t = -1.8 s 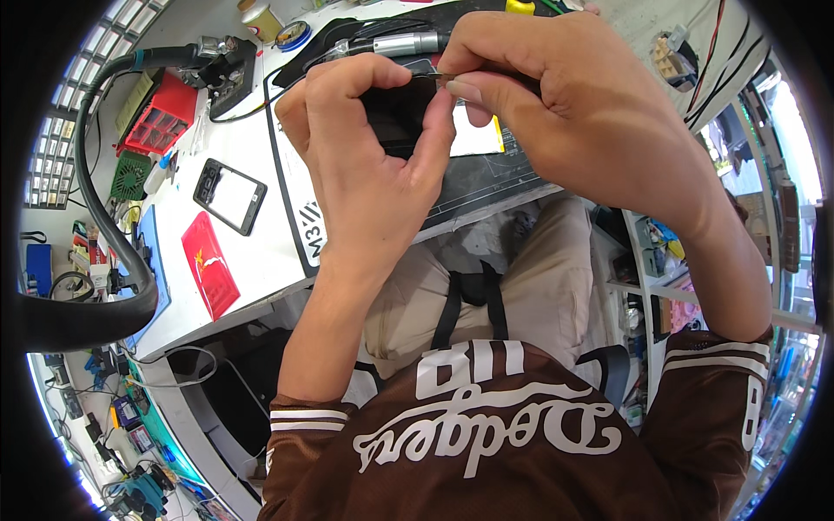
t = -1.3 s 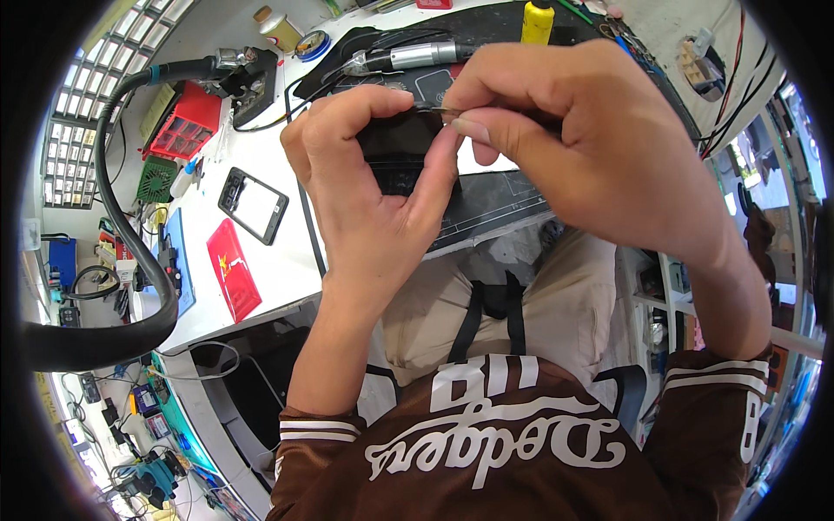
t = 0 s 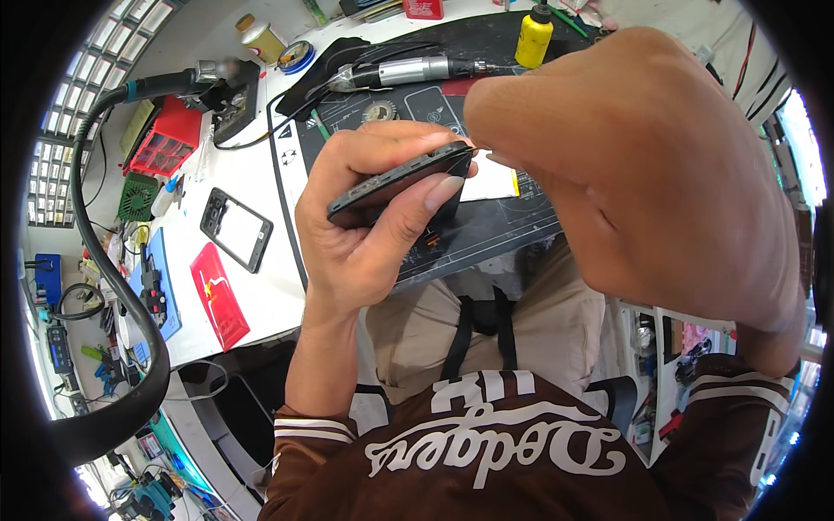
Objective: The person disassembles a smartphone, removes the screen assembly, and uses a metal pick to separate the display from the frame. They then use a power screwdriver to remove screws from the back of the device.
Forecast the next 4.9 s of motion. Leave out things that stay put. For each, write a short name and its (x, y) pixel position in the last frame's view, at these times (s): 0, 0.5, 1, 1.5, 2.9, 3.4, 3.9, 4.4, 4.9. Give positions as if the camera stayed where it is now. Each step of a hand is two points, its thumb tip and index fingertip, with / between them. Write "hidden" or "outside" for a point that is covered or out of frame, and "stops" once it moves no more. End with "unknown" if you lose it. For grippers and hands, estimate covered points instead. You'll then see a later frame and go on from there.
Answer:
black smartphone screen assembly: (407, 190) (397, 185) (397, 189) (393, 192) (401, 185) (395, 172) (400, 182) (408, 181) (391, 192)
thin metal pick: (480, 148) (468, 143) (464, 151) (459, 154) (462, 156) (442, 137) (419, 117) (437, 124) (457, 167)
left hand: (445, 195)/(428, 151) (435, 182)/(420, 144) (440, 188)/(426, 150) (436, 195)/(417, 151) (442, 187)/(421, 155) (432, 156)/(418, 124) (419, 136)/(415, 105) (432, 139)/(420, 110) (440, 203)/(388, 116)
right hand: (538, 145)/(522, 140) (511, 140)/(499, 134) (497, 150)/(500, 138) (499, 152)/(497, 148) (506, 130)/(506, 130) (507, 100)/(526, 116) (516, 93)/(503, 122) (507, 115)/(530, 137) (523, 180)/(479, 155)

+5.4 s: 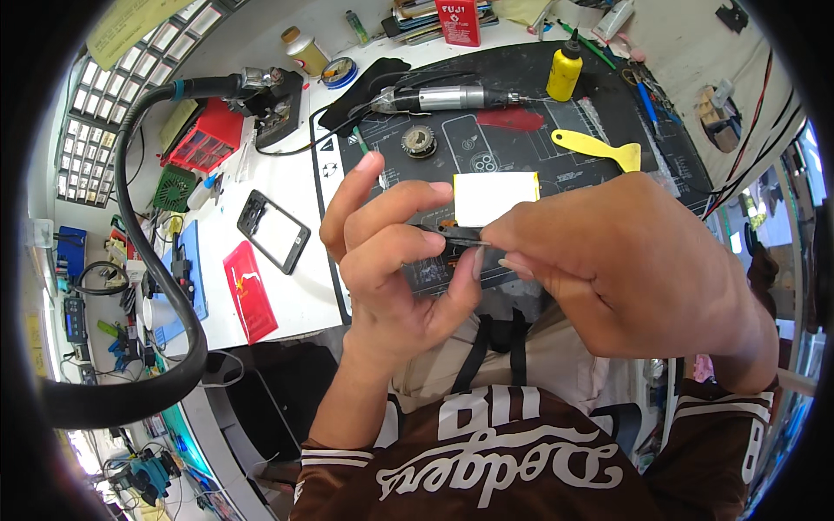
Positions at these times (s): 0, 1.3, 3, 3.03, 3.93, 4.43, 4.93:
black smartphone screen assembly: (440, 255) (445, 248) (446, 247) (446, 247) (419, 276) (410, 277) (400, 284)
thin metal pick: (480, 242) (647, 252) (568, 340) (568, 341) (518, 405) (506, 398) (488, 406)
left hand: (467, 245)/(427, 239) (473, 228)/(438, 220) (479, 223)/(452, 217) (478, 222)/(451, 216) (449, 296)/(379, 329) (443, 321)/(392, 360) (436, 322)/(385, 370)
right hand: (552, 264)/(509, 246) (649, 182)/(612, 120) (491, 287)/(501, 262) (492, 287)/(500, 263) (442, 393)/(452, 360) (439, 414)/(443, 376) (429, 417)/(434, 392)

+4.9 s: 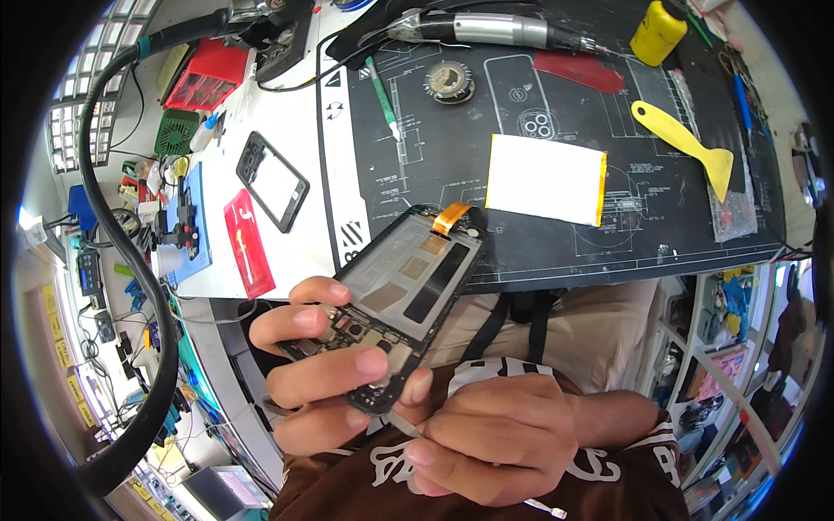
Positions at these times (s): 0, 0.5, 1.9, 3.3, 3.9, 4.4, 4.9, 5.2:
black smartphone screen assembly: (394, 302) (400, 305) (317, 326) (376, 330) (373, 333) (370, 336) (375, 317) (376, 242)
thin metal pick: (472, 466) (483, 467) (545, 425) (543, 421) (522, 422) (538, 420) (551, 393) (696, 288)
left hand: (433, 361)/(360, 414) (464, 375)/(391, 428) (208, 259)/(221, 231) (234, 212)/(235, 185) (223, 221)/(227, 206) (206, 226)/(197, 207) (203, 238)/(185, 195) (432, 219)/(314, 205)
right hand: (408, 456)/(413, 446) (436, 468)/(437, 451) (451, 383)/(429, 365) (480, 383)/(461, 357) (472, 363)/(457, 357) (490, 357)/(460, 353) (488, 347)/(480, 317) (770, 231)/(657, 174)

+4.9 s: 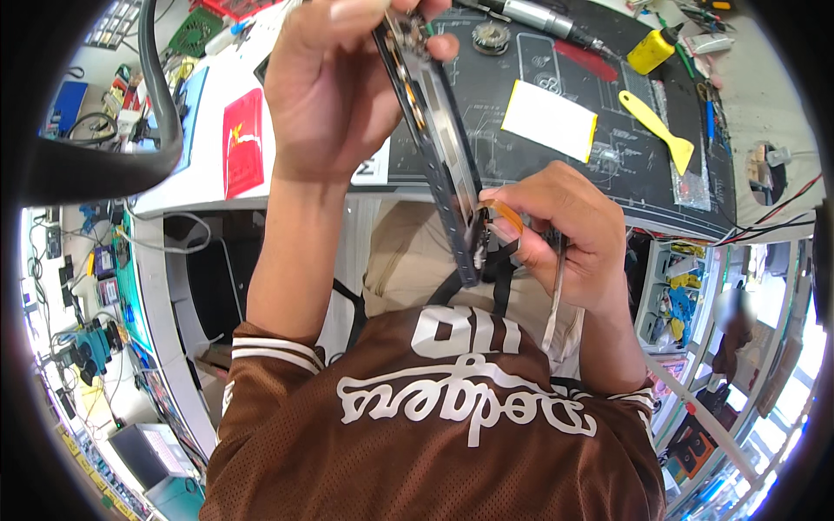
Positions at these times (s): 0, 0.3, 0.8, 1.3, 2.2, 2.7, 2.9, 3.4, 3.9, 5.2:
black smartphone screen assembly: (438, 143) (478, 69) (522, 88) (522, 92) (507, 84) (496, 91) (487, 94) (491, 85) (523, 104) (499, 108)
thin metal pick: (559, 276) (669, 194) (671, 198) (642, 247) (683, 188) (655, 186) (636, 169) (635, 185) (606, 213) (539, 220)
left hand: (335, 12)/outside (505, 81)/(474, 15) (538, 101)/(543, 61) (542, 104)/(545, 63) (531, 106)/(536, 54) (519, 109)/(522, 51) (509, 109)/(514, 49) (516, 108)/(508, 54) (550, 77)/(520, 42) (542, 74)/(518, 44)
right hand: (502, 228)/(499, 197) (719, 157)/(639, 116) (680, 186)/(649, 167) (615, 188)/(613, 154) (662, 118)/(605, 124) (637, 123)/(580, 123) (633, 120)/(579, 123) (616, 127)/(570, 124) (572, 157)/(552, 147) (517, 200)/(520, 184)

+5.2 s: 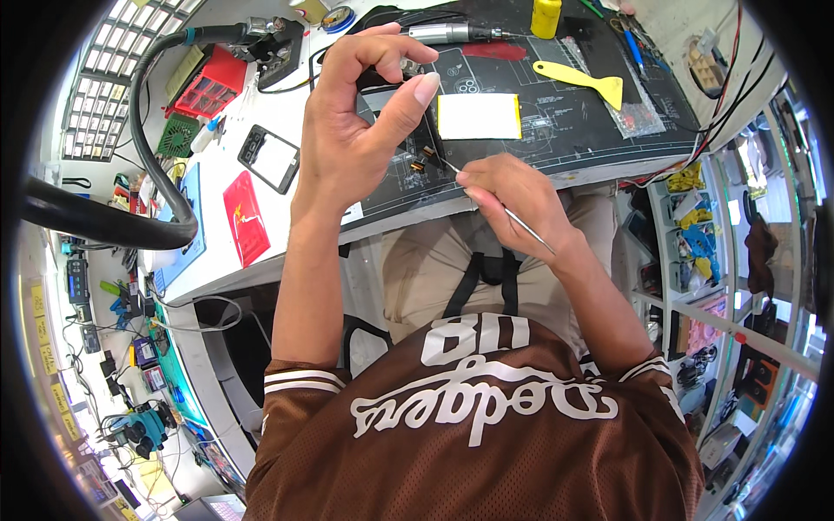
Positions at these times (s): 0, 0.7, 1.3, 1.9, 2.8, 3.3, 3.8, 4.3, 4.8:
black smartphone screen assembly: (404, 128) (403, 124) (399, 113) (407, 113) (408, 99) (450, 107) (469, 106) (472, 105) (459, 106)
thin metal pick: (495, 204) (498, 211) (562, 99) (508, 99) (554, 47) (516, 64) (483, 56) (458, 51) (473, 53)
left hand: (426, 88)/(396, 75) (430, 89)/(396, 66) (432, 103)/(393, 82) (447, 111)/(400, 92) (465, 134)/(390, 37) (486, 141)/(440, 41) (501, 139)/(457, 43) (512, 133)/(455, 34) (510, 141)/(441, 44)
right hand: (470, 195)/(468, 181) (480, 205)/(476, 193) (533, 60)/(487, 78) (436, 98)/(435, 91) (545, 32)/(506, 29) (552, 70)/(536, 64) (557, 73)/(545, 65) (529, 82)/(510, 57) (522, 56)/(527, 52)

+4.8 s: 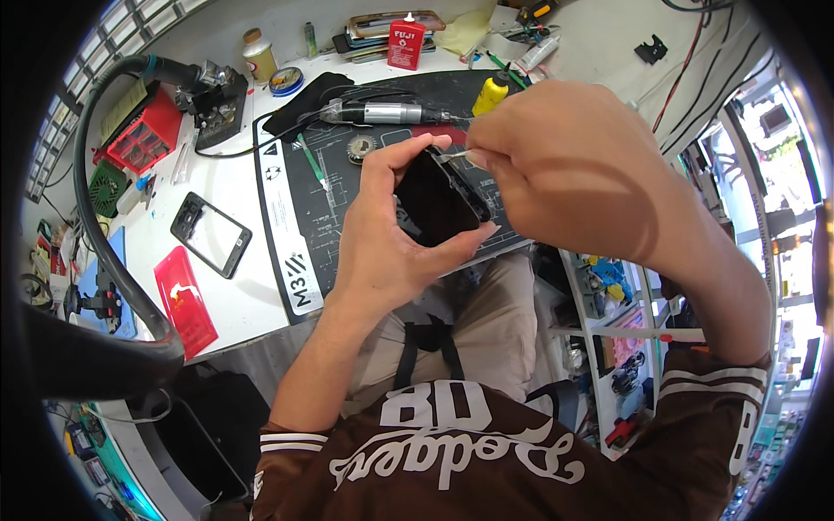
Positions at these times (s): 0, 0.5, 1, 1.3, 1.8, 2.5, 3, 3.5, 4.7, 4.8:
black smartphone screen assembly: (440, 201) (415, 198) (391, 196) (382, 192) (392, 197) (391, 212) (417, 230) (402, 223) (382, 231) (381, 234)
thin metal pick: (464, 154) (438, 158) (405, 165) (490, 130) (425, 125) (415, 208) (419, 237) (425, 186) (416, 270) (415, 272)
left hand: (481, 231)/(431, 139) (396, 185)/(346, 135) (438, 212)/(378, 131) (413, 247)/(389, 135) (402, 257)/(406, 142) (392, 209)/(367, 159) (407, 210)/(392, 188) (396, 202)/(380, 175) (359, 211)/(350, 181) (359, 211)/(350, 181)
right hand: (509, 163)/(510, 157) (380, 179)/(372, 152) (483, 209)/(451, 179) (556, 110)/(513, 107) (456, 101)/(426, 116) (461, 233)/(437, 209) (478, 286)/(440, 240) (479, 277)/(453, 225) (454, 305)/(436, 274) (453, 306)/(435, 274)

